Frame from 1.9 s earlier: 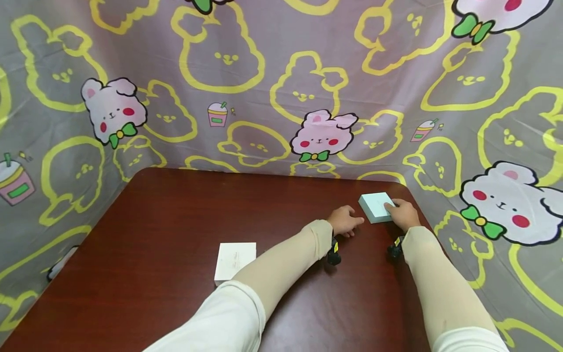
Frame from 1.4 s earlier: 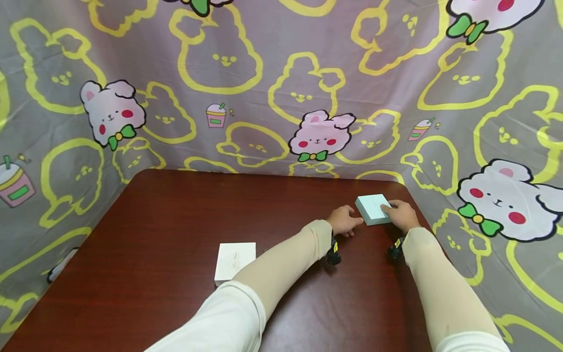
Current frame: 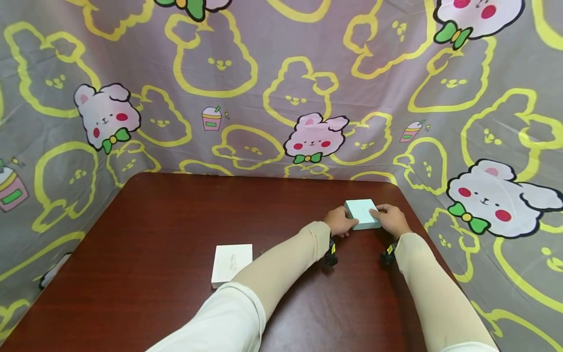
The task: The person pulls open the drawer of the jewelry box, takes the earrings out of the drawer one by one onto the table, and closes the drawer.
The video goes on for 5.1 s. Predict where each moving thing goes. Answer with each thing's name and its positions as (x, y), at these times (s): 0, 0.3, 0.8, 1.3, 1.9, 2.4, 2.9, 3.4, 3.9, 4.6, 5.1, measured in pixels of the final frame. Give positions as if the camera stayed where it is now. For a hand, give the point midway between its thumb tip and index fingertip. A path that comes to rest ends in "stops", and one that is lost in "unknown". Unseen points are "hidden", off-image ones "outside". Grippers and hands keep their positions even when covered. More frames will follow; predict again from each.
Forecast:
light blue jewelry box with sliding drawer: (362, 213) (362, 214) (361, 215) (358, 217) (357, 220) (353, 223) (352, 224) (351, 227) (350, 229) (349, 231) (348, 234)
left hand: (355, 220) (353, 219) (352, 218) (350, 222) (347, 223) (342, 223) (340, 222) (339, 221) (337, 222) stops

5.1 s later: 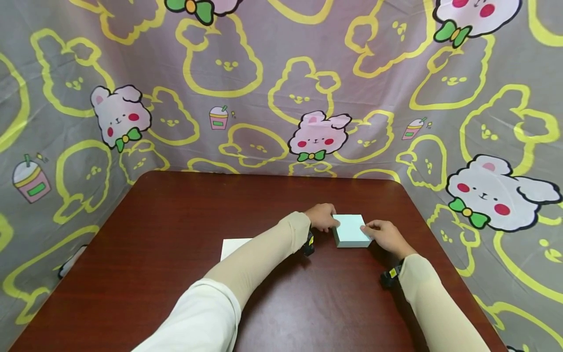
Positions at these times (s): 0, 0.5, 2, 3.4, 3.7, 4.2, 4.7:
light blue jewelry box with sliding drawer: (351, 230) (348, 233) (339, 238) (332, 245) (330, 245) (328, 248) (326, 252)
left hand: (337, 221) (335, 223) (326, 230) (318, 236) (317, 236) (315, 240) (312, 243)
right hand: (363, 229) (360, 232) (353, 240) (345, 245) (344, 246) (341, 249) (339, 251)

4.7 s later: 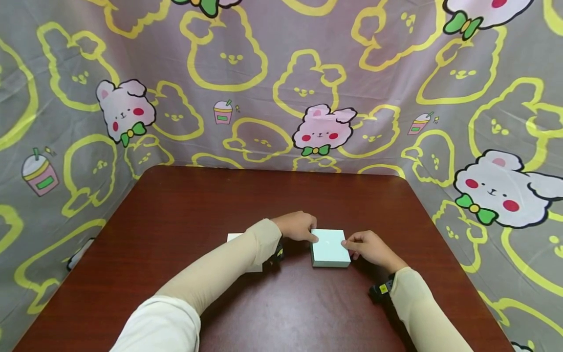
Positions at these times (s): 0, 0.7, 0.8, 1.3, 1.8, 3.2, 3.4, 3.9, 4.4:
light blue jewelry box with sliding drawer: (330, 247) (325, 250) (324, 250) (321, 253) stops
left hand: (316, 239) (310, 241) (310, 241) (307, 243) (304, 246) (313, 250) stops
right hand: (344, 247) (339, 250) (338, 250) (335, 253) stops

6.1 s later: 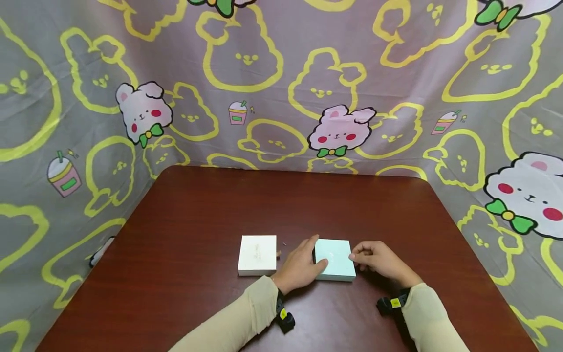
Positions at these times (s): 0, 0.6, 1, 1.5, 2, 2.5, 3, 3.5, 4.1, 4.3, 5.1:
right hand: (351, 259) (353, 261) (354, 260) (353, 261) (354, 261) (355, 260) (357, 261) (359, 261) (362, 261) (362, 261) (367, 261)

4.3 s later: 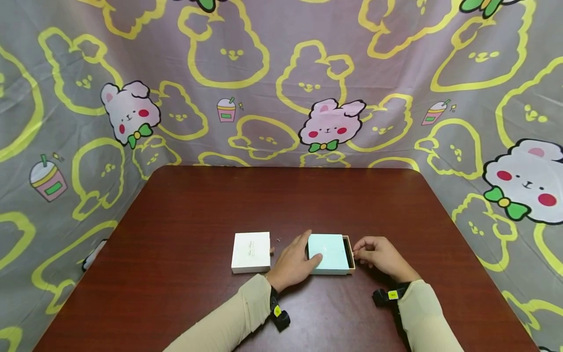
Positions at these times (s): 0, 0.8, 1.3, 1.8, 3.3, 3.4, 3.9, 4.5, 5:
right hand: (355, 254) (359, 254) (362, 254) (364, 253) (370, 254) stops

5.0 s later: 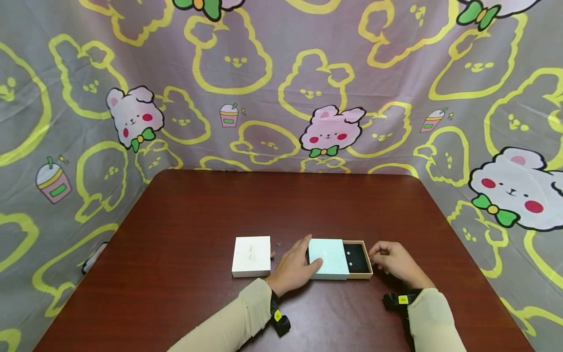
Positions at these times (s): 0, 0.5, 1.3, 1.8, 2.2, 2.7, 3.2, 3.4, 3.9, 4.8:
right hand: (371, 258) (372, 257) (372, 257) (366, 255) (362, 254) (353, 252) (349, 254) stops

